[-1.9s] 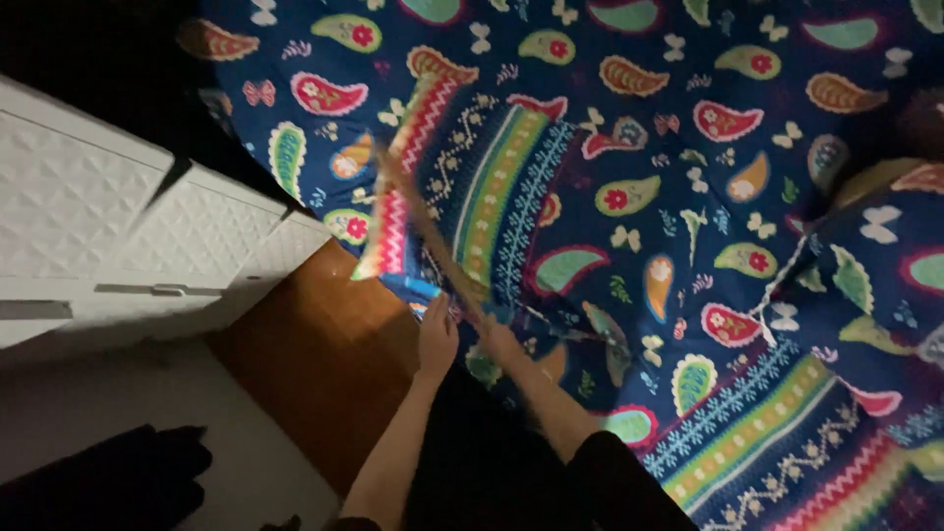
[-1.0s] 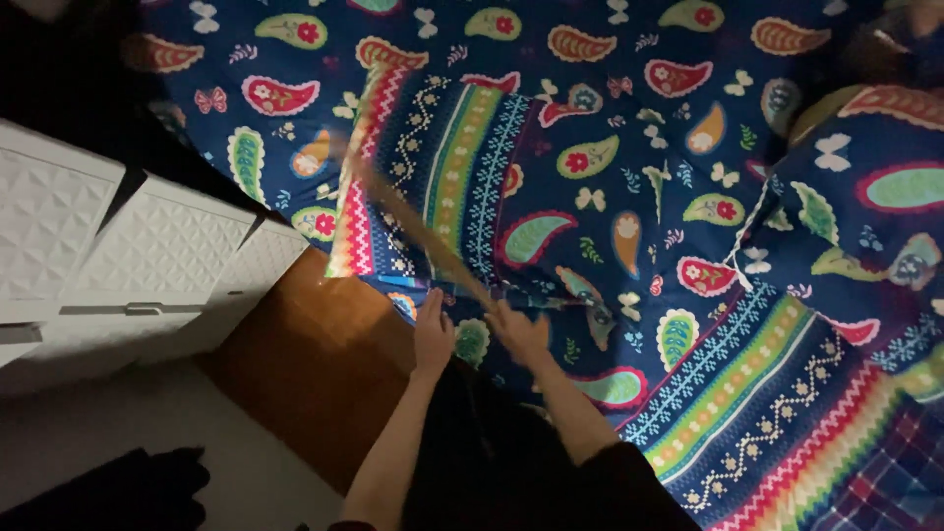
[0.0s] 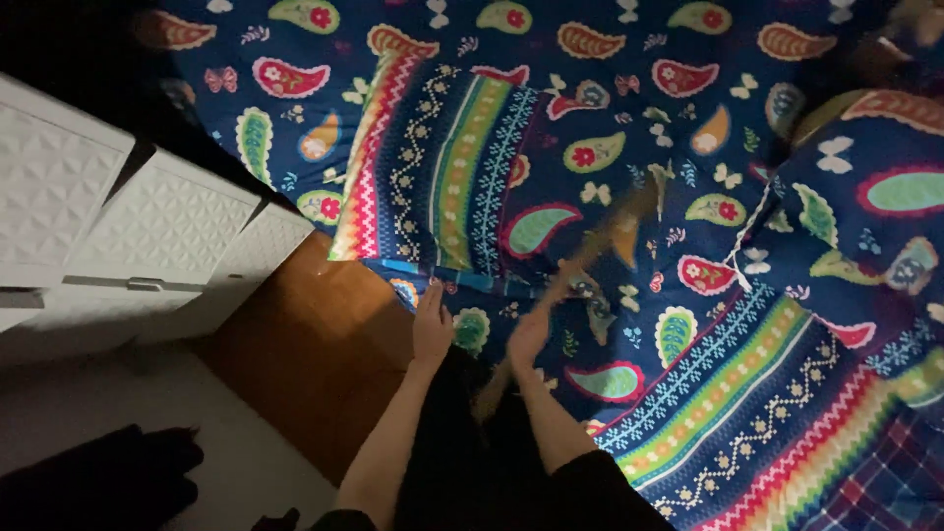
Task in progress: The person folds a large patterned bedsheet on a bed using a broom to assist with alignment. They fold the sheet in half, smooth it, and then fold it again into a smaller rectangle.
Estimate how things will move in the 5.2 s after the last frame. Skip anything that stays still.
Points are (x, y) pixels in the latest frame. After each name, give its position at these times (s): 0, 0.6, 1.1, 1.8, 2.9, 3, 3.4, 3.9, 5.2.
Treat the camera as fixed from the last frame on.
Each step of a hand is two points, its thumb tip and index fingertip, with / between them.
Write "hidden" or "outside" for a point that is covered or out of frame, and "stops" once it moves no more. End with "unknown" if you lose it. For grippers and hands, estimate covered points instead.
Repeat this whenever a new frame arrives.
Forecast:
stick broom: (575, 273) (487, 239) (425, 256) (438, 258) (604, 285) (511, 267) (560, 230) (400, 260) (432, 253)
left hand: (442, 302)/(443, 278) (445, 295)/(443, 272) (437, 302)/(435, 277) (434, 302)/(431, 278) (456, 304)/(459, 280) (456, 306)/(460, 281) (454, 298)/(454, 273) (437, 291)/(435, 267) (426, 303)/(422, 278)
right hand: (529, 316)/(536, 314) (502, 302)/(516, 299) (483, 309)/(494, 302) (487, 310)/(497, 293) (572, 300)/(567, 307) (525, 312)/(518, 301) (536, 287)/(544, 291) (455, 307)/(464, 304) (459, 286)/(453, 277)

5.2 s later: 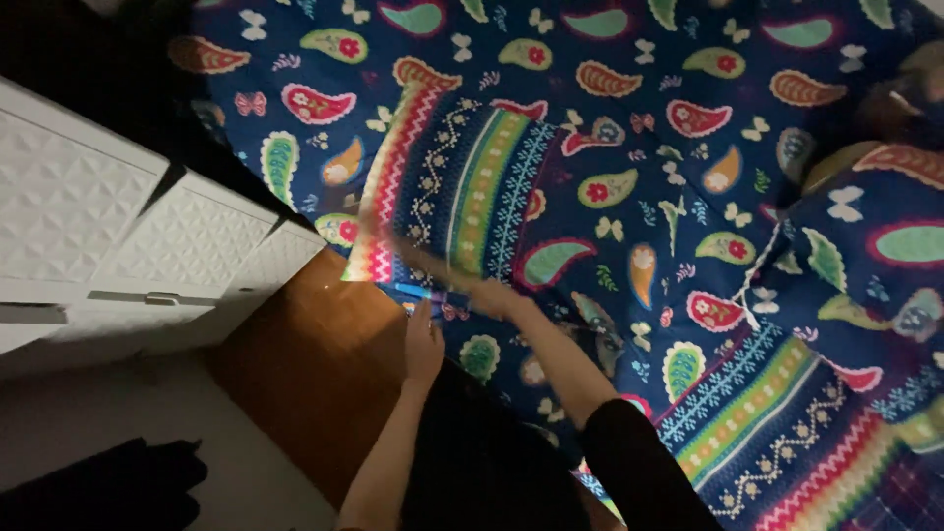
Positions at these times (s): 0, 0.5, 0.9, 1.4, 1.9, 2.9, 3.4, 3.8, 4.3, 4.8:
stick broom: (440, 270) (649, 314) (559, 274) (441, 281) (560, 287) (469, 267) (449, 274) (667, 315) (484, 267) (428, 276)
left hand: (433, 320)/(430, 295) (454, 321)/(455, 297) (460, 318)/(462, 293) (458, 317)/(459, 293) (458, 316)/(458, 293) (464, 313)/(462, 291) (460, 310)/(458, 286) (474, 312)/(476, 288) (474, 307)/(475, 284) (463, 302)/(460, 279)
right hand: (465, 304)/(460, 295) (589, 334)/(602, 341) (537, 338)/(551, 339) (488, 358)/(491, 347) (536, 338)/(542, 333) (504, 342)/(509, 336) (489, 355)/(501, 338) (587, 337)/(581, 345) (519, 328)/(517, 328) (479, 317)/(482, 316)

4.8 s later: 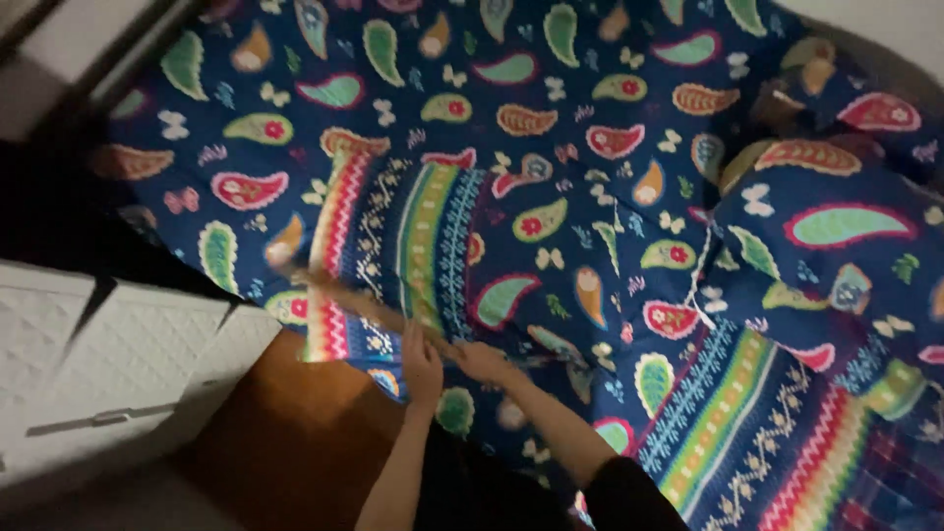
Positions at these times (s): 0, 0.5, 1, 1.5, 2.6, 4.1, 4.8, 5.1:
stick broom: (391, 317) (364, 311) (427, 309) (543, 256) (518, 241) (654, 287) (676, 288) (640, 321)
striped and plaid pillow: (440, 263) (440, 263) (440, 263) (440, 263) (464, 240) (512, 229) (501, 243) (501, 243)
left hand: (427, 337)/(420, 315) (399, 347)/(390, 323) (394, 354)/(385, 332) (428, 347)/(421, 327) (463, 296)/(469, 281) (516, 312)/(526, 297) (523, 364)/(530, 346) (504, 381)/(508, 360)
right hand: (448, 349)/(452, 347) (408, 358)/(410, 333) (448, 351)/(452, 341) (516, 335)/(540, 324) (559, 320)/(568, 298) (601, 376)/(611, 379) (656, 361)/(662, 359) (627, 364)/(623, 356)

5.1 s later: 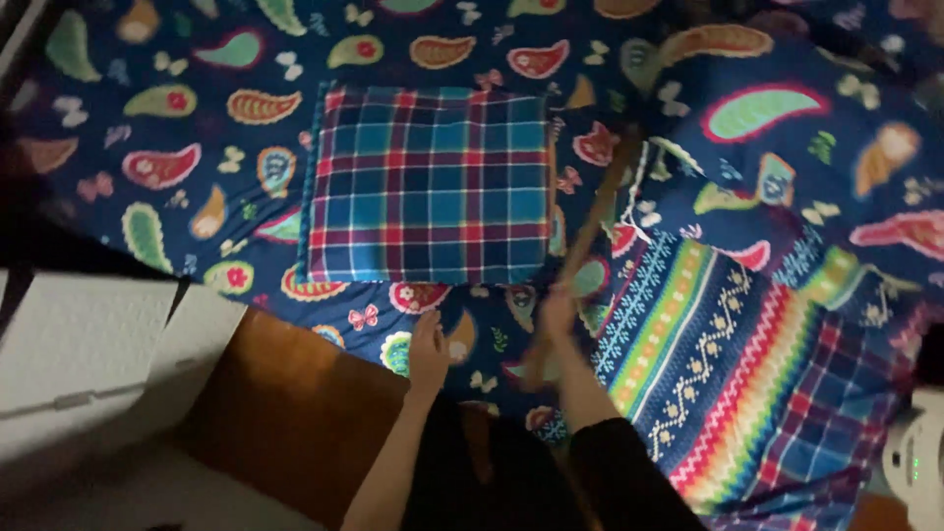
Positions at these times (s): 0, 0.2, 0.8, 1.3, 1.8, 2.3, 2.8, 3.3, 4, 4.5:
stick broom: (580, 251) (423, 279) (428, 264) (534, 196) (469, 228) (406, 303) (524, 290) (594, 221) (524, 198) (388, 291)
left hand: (437, 326)/(439, 306) (411, 332)/(410, 310) (392, 338)/(385, 321) (382, 329)/(377, 310) (376, 336)/(370, 315) (380, 338)/(380, 316) (412, 336)/(416, 317) (419, 338)/(422, 320) (395, 340)/(395, 320) (382, 330)/(384, 309)
right hand: (571, 295)/(567, 289) (463, 360)/(470, 353) (448, 284)/(452, 268) (496, 225)/(511, 222) (470, 282)/(481, 276) (468, 338)/(469, 317) (511, 343)/(520, 335) (558, 283)/(571, 281) (498, 251)/(510, 248) (437, 336)/(447, 318)

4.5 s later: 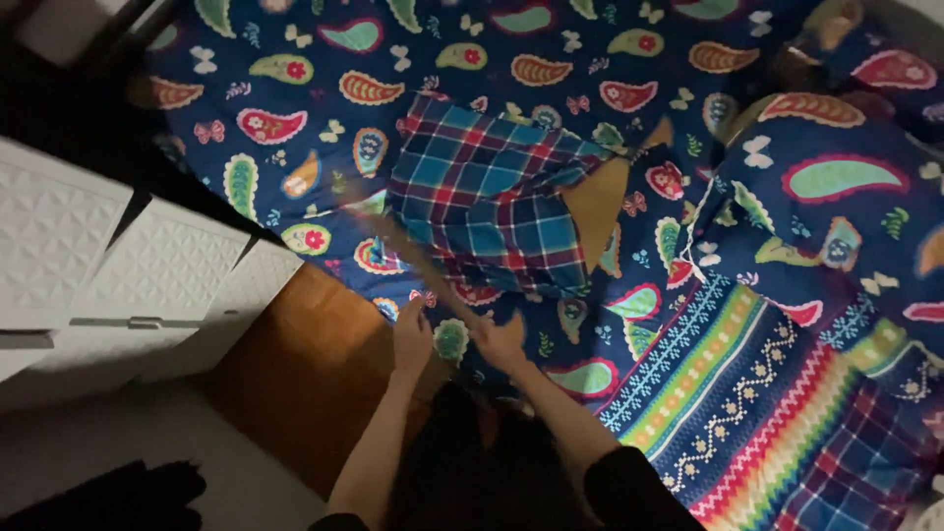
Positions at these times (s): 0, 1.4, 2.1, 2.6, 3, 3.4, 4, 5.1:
stick broom: (431, 277) (627, 335) stops
striped and plaid pillow: (499, 196) (499, 196) (492, 205) (521, 85) (402, 20) (362, 27) stops
paisley bolster pillow: (848, 184) (848, 184) (848, 184) (848, 184) (848, 184) (848, 184) (848, 184) outside
left hand: (420, 312)/(425, 293) (529, 333)/(528, 314) (466, 285)/(459, 251) (431, 73)/(435, 62) (329, 11)/outside (438, 66)/(438, 59) (642, 233)/(648, 213) (871, 227)/(879, 233)
right hand: (467, 329)/(478, 315) (587, 346)/(588, 337) (559, 300)/(554, 279) (607, 34)/(598, 3) outside (470, 125)/(471, 115) (679, 237)/(697, 223) outside

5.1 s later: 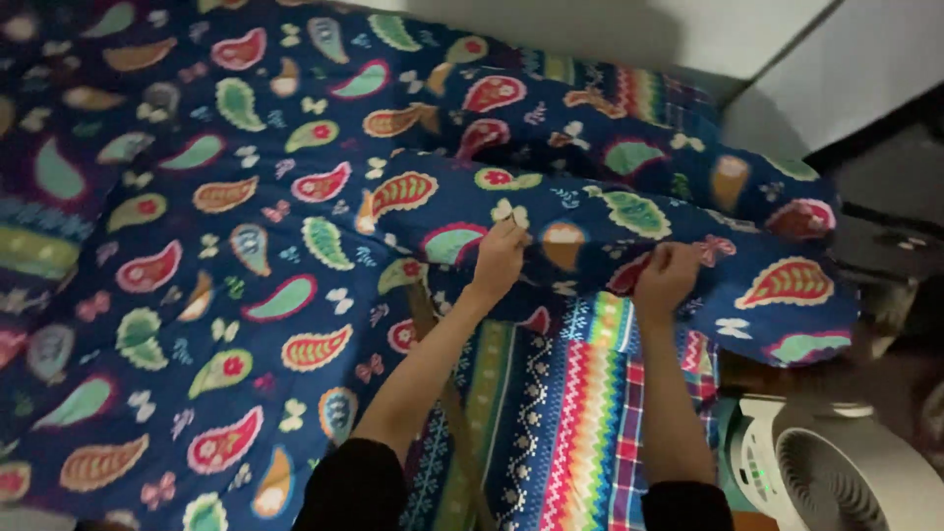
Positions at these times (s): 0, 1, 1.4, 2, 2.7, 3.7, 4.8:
paisley bolster pillow: (597, 251) (221, 270) outside (23, 261) (23, 261) (23, 261) hidden
striped paisley pillow: (551, 280) (551, 280) (551, 280) (551, 280) (565, 264) (225, 115) (176, 164)
left hand: (521, 239)/(529, 242) (74, 337)/(66, 335) outside (402, 339)/(403, 316) (464, 305)/(449, 286) outside (459, 210)/(459, 190)
right hand: (662, 245)/(657, 251) (85, 195)/(93, 191) unknown

